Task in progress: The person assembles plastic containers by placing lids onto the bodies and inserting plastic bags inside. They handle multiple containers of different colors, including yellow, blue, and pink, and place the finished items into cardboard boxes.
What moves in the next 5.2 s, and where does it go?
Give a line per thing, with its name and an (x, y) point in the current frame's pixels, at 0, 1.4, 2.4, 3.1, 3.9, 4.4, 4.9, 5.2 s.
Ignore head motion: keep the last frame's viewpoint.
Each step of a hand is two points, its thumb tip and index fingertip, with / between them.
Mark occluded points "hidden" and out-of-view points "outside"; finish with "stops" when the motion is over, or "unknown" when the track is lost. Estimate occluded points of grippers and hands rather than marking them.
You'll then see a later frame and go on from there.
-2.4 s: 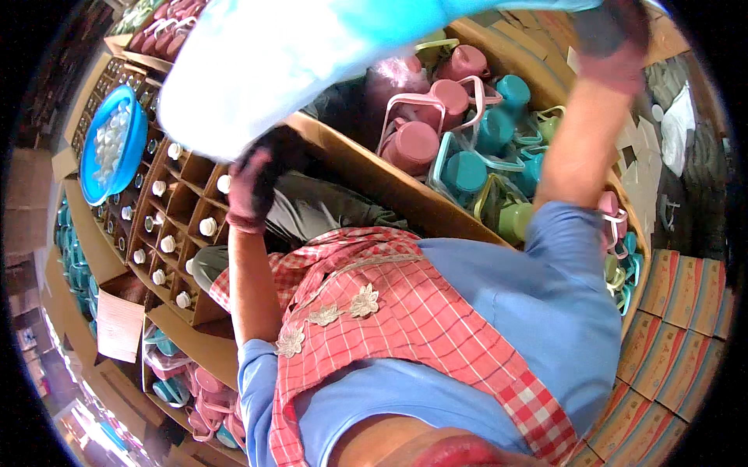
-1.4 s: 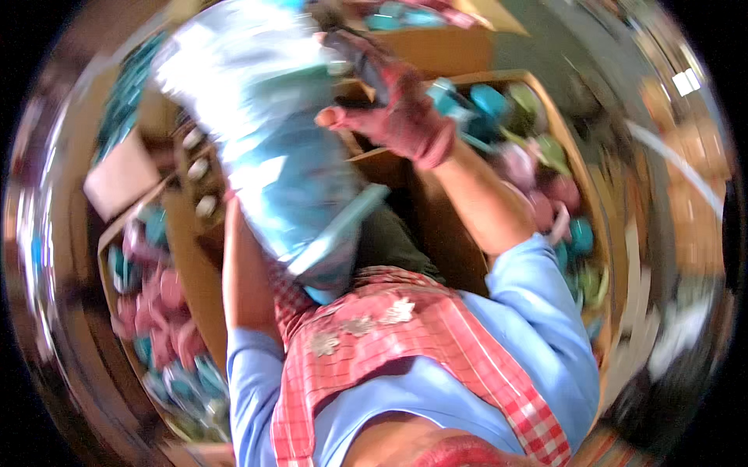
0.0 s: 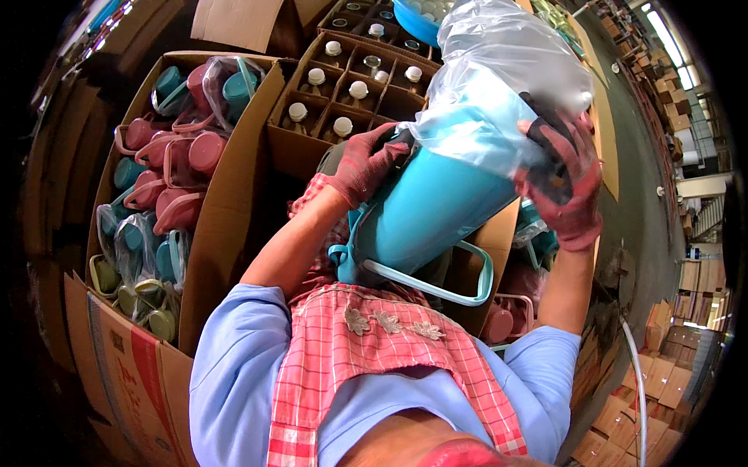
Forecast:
teal thermos body with handle: (435, 198) (466, 239) (468, 288) (454, 294) (438, 198) (400, 173) (364, 155) (375, 146)
light teal round thermos base cap: (482, 103) (567, 215) (565, 287) (562, 314) (528, 147) (427, 72) (369, 60) (395, 22)
translucent plastic bag: (497, 82) (434, 133) (402, 130) (348, 144) (274, 113) stops
left hand: (407, 146)/(405, 130) (447, 222)/(451, 159) (427, 238)/(454, 210) (350, 127)/(359, 83) (409, 161)/(411, 132) (381, 139)/(390, 127) (300, 33)/(340, 26) (382, 44)/outside
right hand: (527, 158)/(539, 118) (474, 134)/(481, 131) (577, 212)/(526, 237) (575, 256)/(527, 280) (517, 86)/(470, 95) (438, 64)/(443, 57) (461, 21)/(412, 32) (436, 68)/(399, 62)

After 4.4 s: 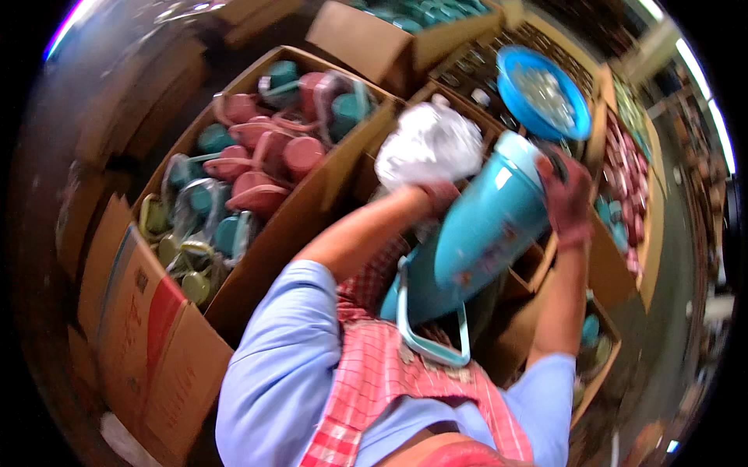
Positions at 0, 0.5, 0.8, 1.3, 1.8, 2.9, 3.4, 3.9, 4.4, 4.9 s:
teal thermos body with handle: (473, 239) (457, 215) (469, 211) stops
light teal round thermos base cap: (526, 160) (484, 134) (513, 108) (505, 87) (486, 103) (498, 45) (520, 57) (563, 78) (514, 130) (508, 138)
left hand: (465, 203)/(474, 195) (433, 88)/(464, 92) (499, 124)/(508, 80) (504, 83)/(489, 63) (483, 140)/(493, 136) (475, 54)/(491, 62) (492, 6)/(505, 19) (541, 114)/(576, 94) (484, 106)/(496, 91) (457, 115)/(484, 101)
right hand: (538, 156)/(541, 149) (566, 125)/(526, 121) (527, 152)/(497, 136) (497, 247)/(511, 229) (599, 161)/(618, 130) (537, 170)/(526, 134) (524, 76)/(529, 27) (562, 93)/(539, 76) (573, 142)/(548, 128) (576, 154)/(544, 146)

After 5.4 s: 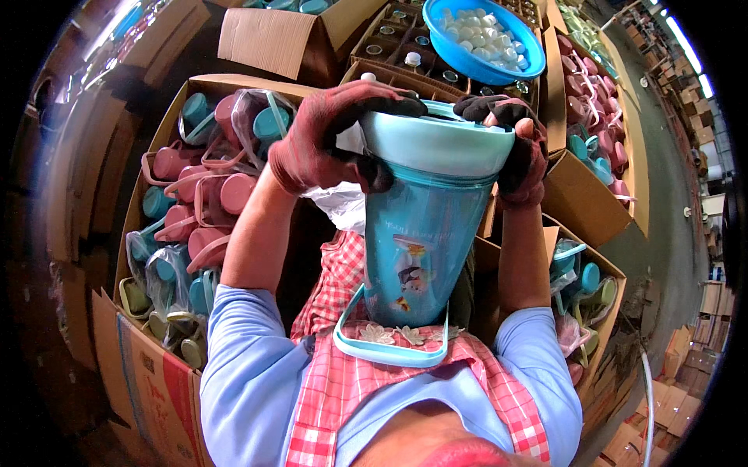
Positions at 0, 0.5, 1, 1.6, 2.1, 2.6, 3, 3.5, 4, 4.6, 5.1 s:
teal thermos body with handle: (418, 245) (426, 244) (438, 221) (438, 221) (438, 221) (438, 221) (433, 236) (418, 232) (423, 240) (438, 280) (474, 282)
light teal round thermos base cap: (438, 138) (466, 141) (419, 19) (513, 29) (490, 25) (445, 115) (453, 144) (446, 144) (439, 141) (494, 205) (565, 245)
left hand: (378, 188)/(400, 99) (452, 183)/(461, 108) outside (421, 19)/outside (475, 13)/outside (391, 127)/(412, 82) (385, 184)/(412, 103) (411, 205)/(426, 122) (365, 102)/(393, 105) (419, 92)/(449, 109) (468, 193)/(466, 199)
right hand: (526, 125)/(491, 117) (544, 120)/(495, 116) (459, 67)/outside (542, 50)/(515, 18) outside (539, 92)/(489, 82) (538, 145)/(492, 129) (505, 160)/(475, 118) (547, 139)/(483, 102) (589, 201)/(520, 165) (562, 203)/(570, 189)

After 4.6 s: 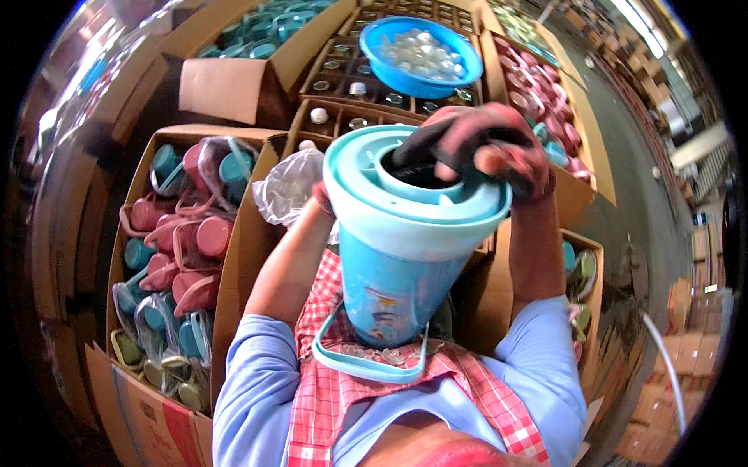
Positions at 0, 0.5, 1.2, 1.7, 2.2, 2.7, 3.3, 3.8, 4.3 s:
teal thermos body with handle: (397, 274) (442, 280) (433, 288) (437, 277) (439, 281) (427, 268) (403, 247) stops
light teal round thermos base cap: (415, 187) (515, 222) (476, 273) (490, 240) (495, 227) (469, 192) (407, 148) stops
translucent plastic bag: (290, 189) (290, 189) (290, 189) (290, 189) (313, 206) (337, 137) (334, 114) (318, 122) (318, 86)
left hand: (358, 116)/(387, 125) (419, 199)/(421, 207) (439, 212)/(447, 202) (428, 198)/(421, 211) (376, 214)/(350, 172) (307, 147)/(311, 131) (291, 143)/(315, 128) (347, 162)/(345, 142) (334, 164)/(325, 136)
right hand: (507, 166)/(444, 156) (506, 186)/(512, 173) (519, 233)/(507, 205) (507, 204)/(511, 193) (514, 202)/(512, 191) (515, 139)/(501, 136) (397, 121)/(395, 110) (444, 140)/(422, 121) (506, 167)/(479, 136)

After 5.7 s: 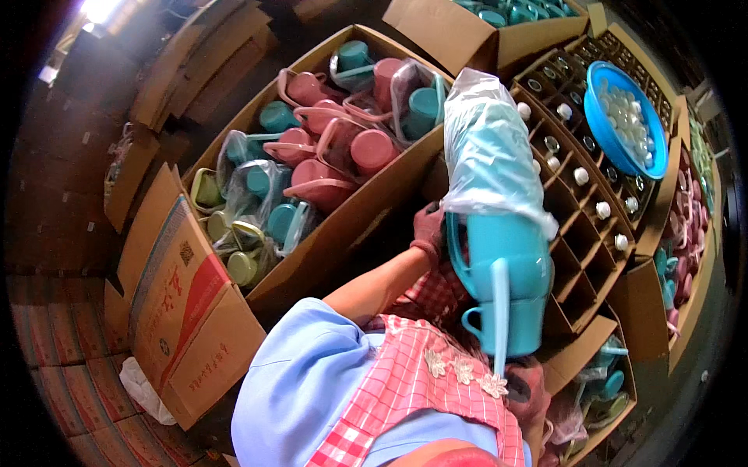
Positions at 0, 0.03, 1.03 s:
teal thermos body with handle: (503, 228) (515, 225) (527, 206)
light teal round thermos base cap: (482, 119) (486, 120) (460, 122)
translucent plastic bag: (489, 152) (497, 147) (506, 173)
left hand: (448, 201)/(450, 207) (451, 199)/(451, 203) (317, 129)/(309, 110)
right hand: (490, 395)/(497, 368) (495, 387)/(502, 364) (584, 340)/(577, 317)

